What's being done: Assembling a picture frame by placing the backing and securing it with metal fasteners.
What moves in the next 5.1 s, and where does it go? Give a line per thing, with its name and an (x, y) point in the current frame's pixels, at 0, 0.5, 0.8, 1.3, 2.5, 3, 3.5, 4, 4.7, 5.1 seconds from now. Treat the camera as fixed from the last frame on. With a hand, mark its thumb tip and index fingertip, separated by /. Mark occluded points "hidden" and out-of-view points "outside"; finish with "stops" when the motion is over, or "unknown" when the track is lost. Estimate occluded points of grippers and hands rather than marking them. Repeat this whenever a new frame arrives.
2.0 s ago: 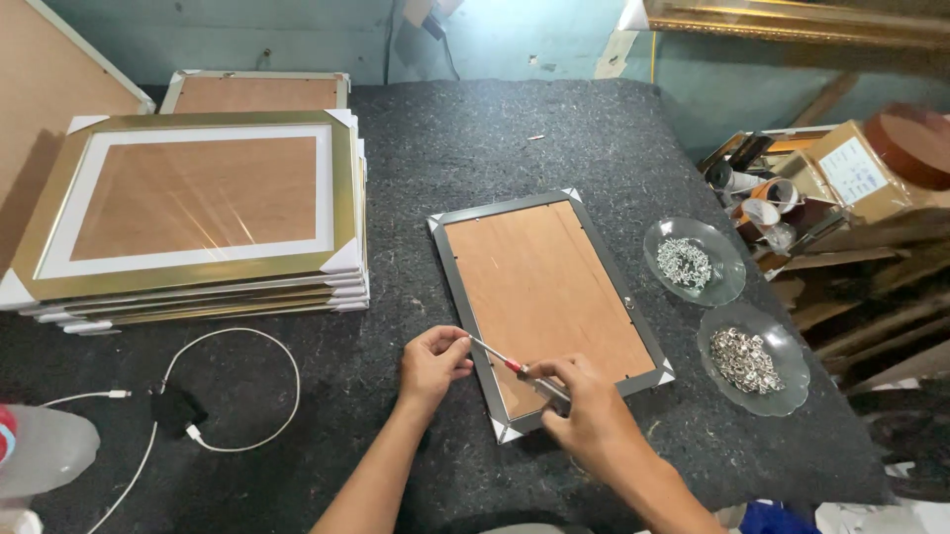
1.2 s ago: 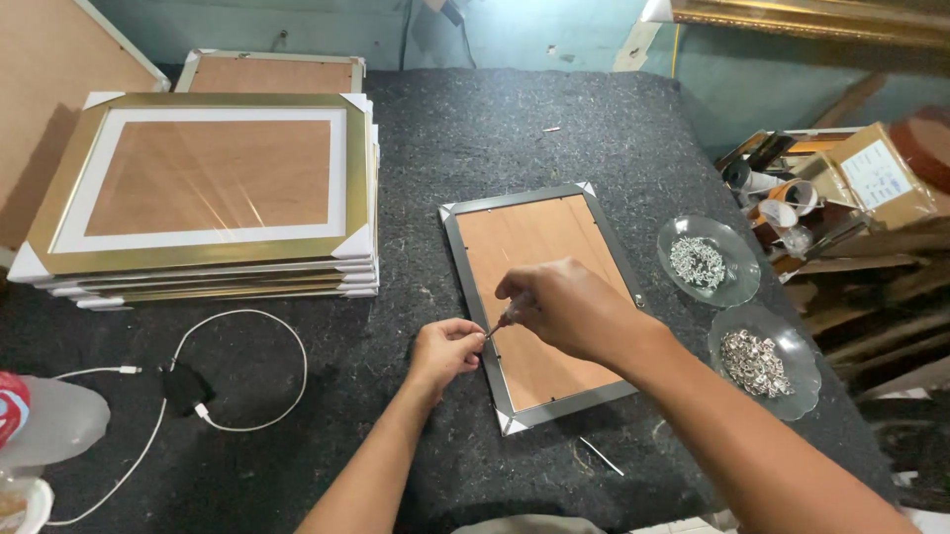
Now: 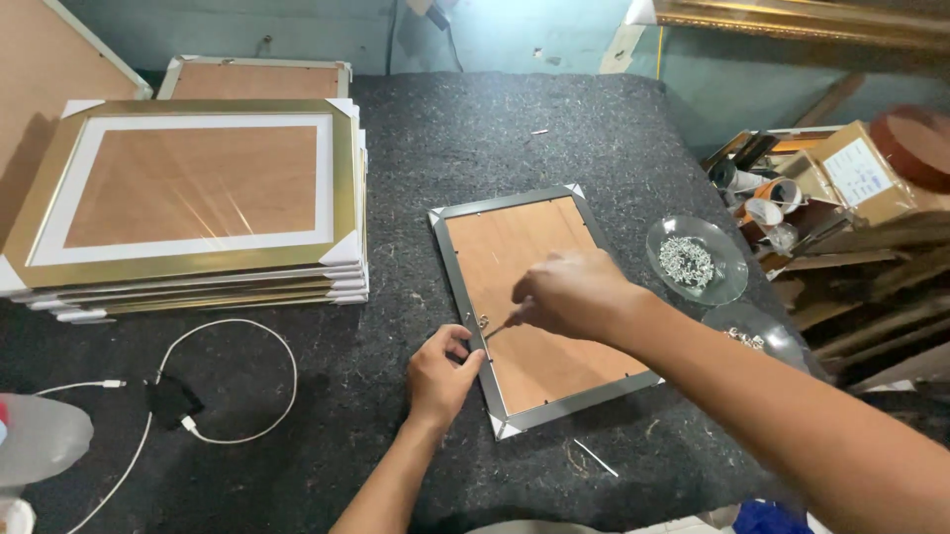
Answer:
red-handled screwdriver: (514, 320) (561, 355) (515, 319) (492, 316) (515, 334) (517, 316) (519, 326) (530, 329) (538, 334) (525, 335)
small metal ring hanger with screw: (482, 322) (482, 322) (482, 322) hidden hidden hidden hidden hidden (509, 349) (489, 352)
left hand: (478, 356)/(468, 337) (465, 324)/(468, 313) (463, 330)/(461, 330) (460, 356)/(458, 358) (493, 357)/(490, 359) (490, 358)/(486, 360) (491, 359)/(487, 363) (500, 362)/(497, 364) (508, 355)/(505, 357) (487, 357)/(489, 360)
right hand: (520, 320)/(520, 316) (558, 372)/(558, 380) (507, 331)/(502, 324) (495, 328)/(502, 329) (518, 351)/(511, 342) (521, 339)/(511, 331) (524, 345)/(522, 340) (520, 349)/(517, 345) (513, 358)/(514, 340) (517, 362)/(508, 341)

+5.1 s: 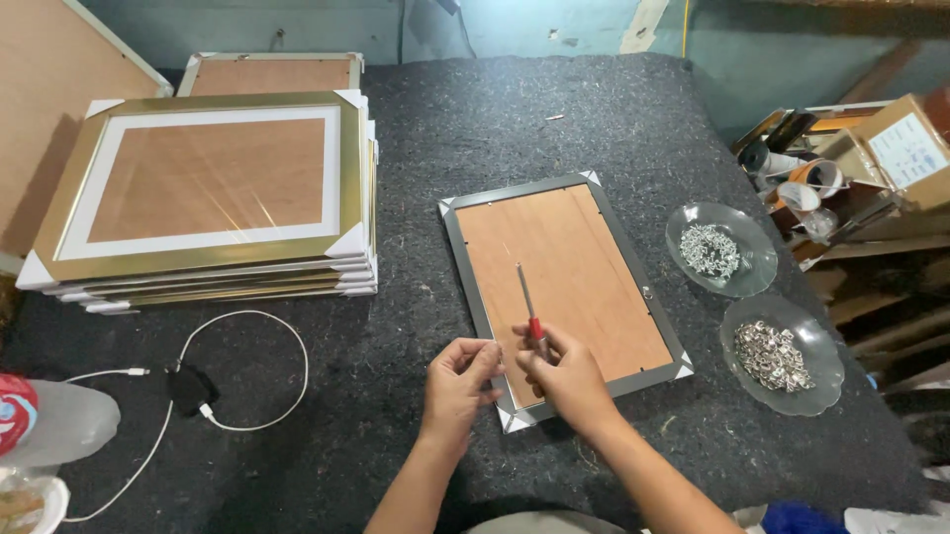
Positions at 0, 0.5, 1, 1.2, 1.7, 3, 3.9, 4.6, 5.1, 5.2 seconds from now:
red-handled screwdriver: (534, 326) (622, 336) (525, 376) (523, 378) (517, 375) (507, 308) (511, 340) (524, 330) stops
small metal ring hanger with screw: (497, 344) (477, 337) (477, 329) (480, 332) (476, 332) (488, 331) (487, 339) (487, 330) stops
left hand: (495, 349)/(497, 352) (478, 339)/(474, 337) (478, 334)/(475, 331) (478, 336)/(476, 333) (478, 337)/(477, 334) (484, 334)/(483, 328) stops
right hand: (525, 354)/(517, 333) (616, 350)/(617, 329) (532, 403)/(518, 365) (531, 404)/(517, 366) (528, 401)/(512, 368) (495, 286)/(527, 293) (532, 347)/(519, 347) (549, 336)/(531, 329) stops

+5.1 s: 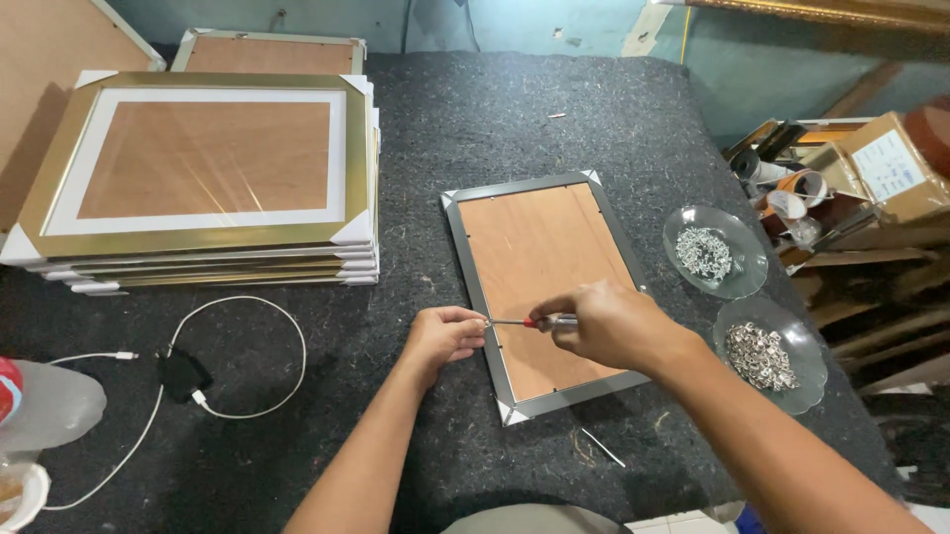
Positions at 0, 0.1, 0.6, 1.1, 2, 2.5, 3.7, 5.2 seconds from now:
red-handled screwdriver: (531, 322) (530, 323) (528, 322) (522, 323) (502, 309) (505, 311) (507, 309) (518, 309)
right hand: (556, 329)/(537, 325) (557, 330)/(538, 328) (558, 327)/(538, 329) (557, 327)/(540, 333) (505, 300)/(504, 304) (522, 302)/(508, 309) (508, 290)/(528, 293) (529, 291)/(527, 306)

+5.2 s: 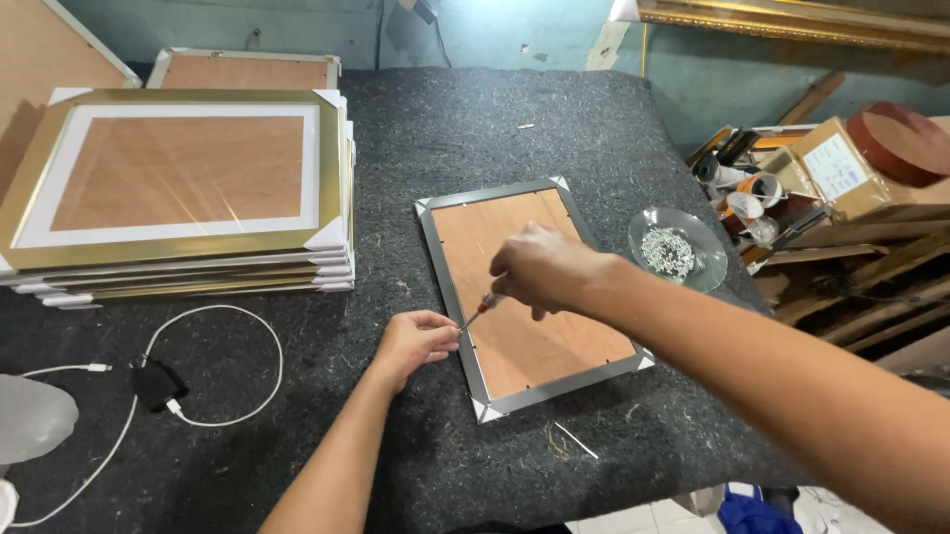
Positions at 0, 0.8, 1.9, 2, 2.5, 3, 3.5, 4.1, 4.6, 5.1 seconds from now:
right hand: (495, 286)/(494, 301) (502, 290)/(493, 288) (502, 293)/(494, 298) (496, 294)/(490, 306) (501, 287)/(473, 287) (493, 286)/(496, 284) (474, 284)/(481, 278) (468, 287)/(476, 297) (484, 282)/(474, 300) (483, 288)/(476, 296)

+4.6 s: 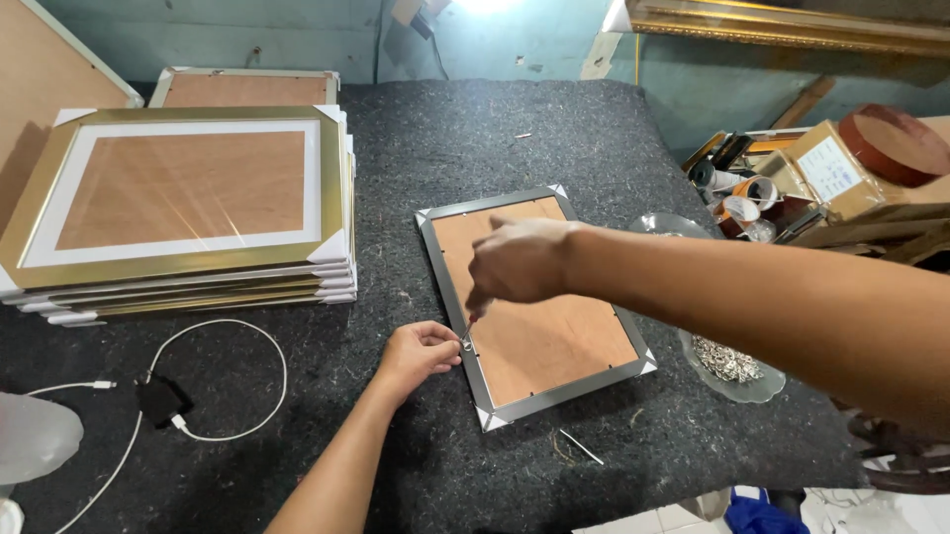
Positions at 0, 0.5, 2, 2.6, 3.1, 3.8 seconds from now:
right hand: (484, 291)/(474, 309) (483, 297)/(476, 305) (482, 305)/(483, 289) (489, 307)/(485, 311) (478, 308)/(466, 317) (473, 320)/(470, 323)

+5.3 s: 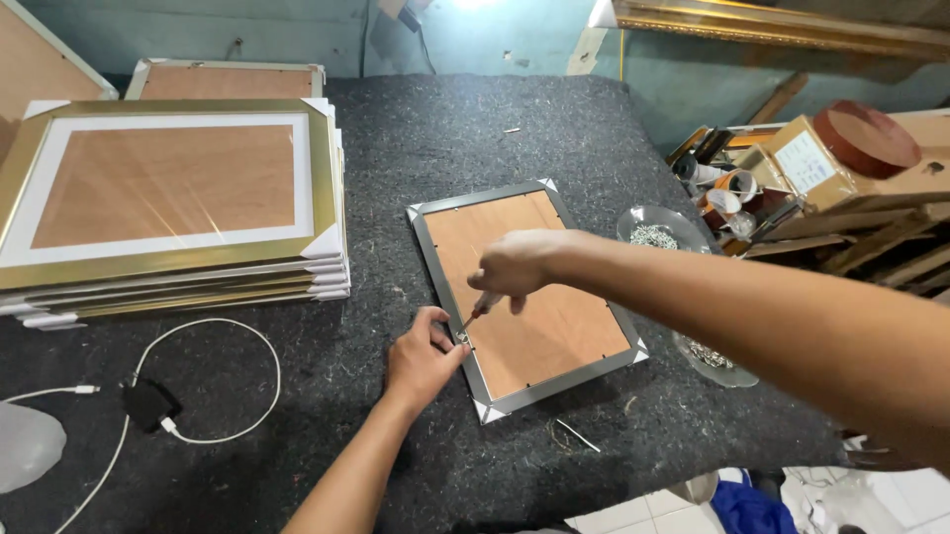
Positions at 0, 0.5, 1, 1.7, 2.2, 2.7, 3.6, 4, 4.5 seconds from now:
dark picture frame with wooden backing: (524, 294) (524, 294) (524, 294) (524, 294) (530, 285) (547, 281) (566, 292) (446, 215) (177, 148)
red-handled screwdriver: (478, 311) (495, 330) (615, 331) (626, 288) stops
small metal ring hanger with screw: (463, 338) (460, 337) (460, 337) (460, 337) (460, 337) (464, 319) (517, 375) (475, 335) (255, 253)
left hand: (463, 351)/(446, 324) (471, 359)/(463, 330) (489, 374)/(472, 331) (480, 373)/(452, 342) (481, 360)/(458, 359) (499, 356)/(495, 347) (454, 338)/(459, 336) (138, 235)/(200, 226) outside
right hand: (487, 292)/(489, 295) (519, 319)/(507, 325) (639, 367)/(637, 329) (640, 339)/(642, 315) (636, 317)/(634, 313) (674, 298)/(648, 295) (622, 399)/(611, 380) (581, 282)/(567, 277) (272, 137)/(310, 129)

